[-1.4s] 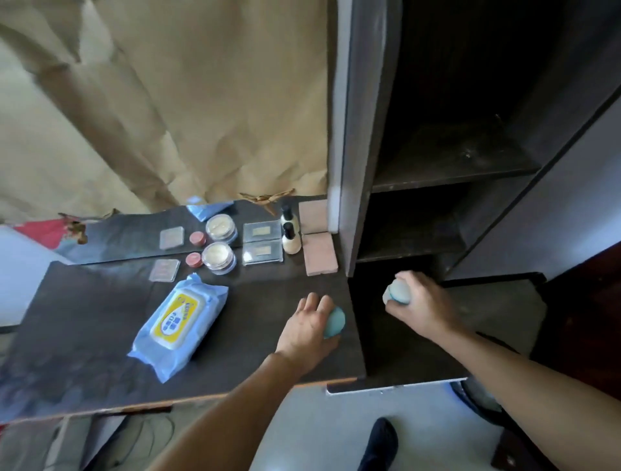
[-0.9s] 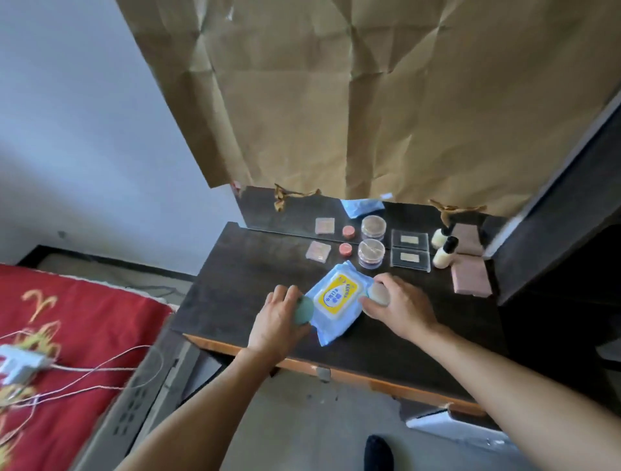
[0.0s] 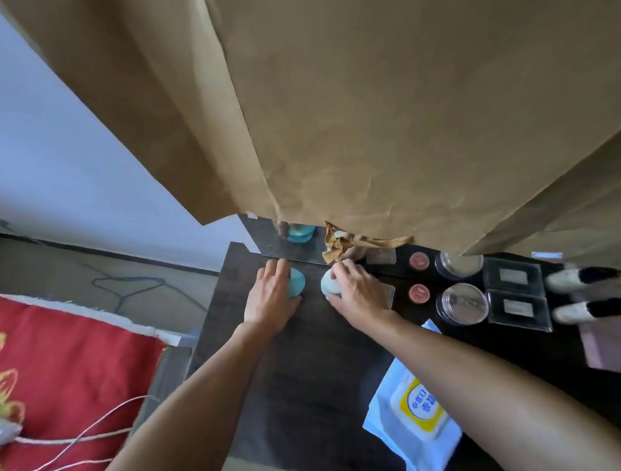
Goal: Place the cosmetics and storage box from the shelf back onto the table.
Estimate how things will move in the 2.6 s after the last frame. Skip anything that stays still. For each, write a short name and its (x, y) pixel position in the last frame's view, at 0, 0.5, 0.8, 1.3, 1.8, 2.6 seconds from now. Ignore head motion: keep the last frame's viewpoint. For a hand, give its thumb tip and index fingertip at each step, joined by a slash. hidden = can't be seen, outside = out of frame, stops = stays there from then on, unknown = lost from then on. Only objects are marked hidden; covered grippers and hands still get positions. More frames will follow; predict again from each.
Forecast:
teal round jar: (293, 283) (282, 275) stops
blue wet wipes pack with yellow label: (417, 408) (417, 408) (424, 399) (553, 442) outside outside
left hand: (300, 294)/(286, 271) (345, 321)/(338, 310) (401, 363)/(401, 356) (516, 406)/(512, 382) outside/(616, 435) (480, 446)/(452, 417)
right hand: (328, 293)/(334, 275) (441, 344)/(447, 332) (452, 408)/(468, 409) (581, 445)/(574, 439) outside outside/(562, 439)

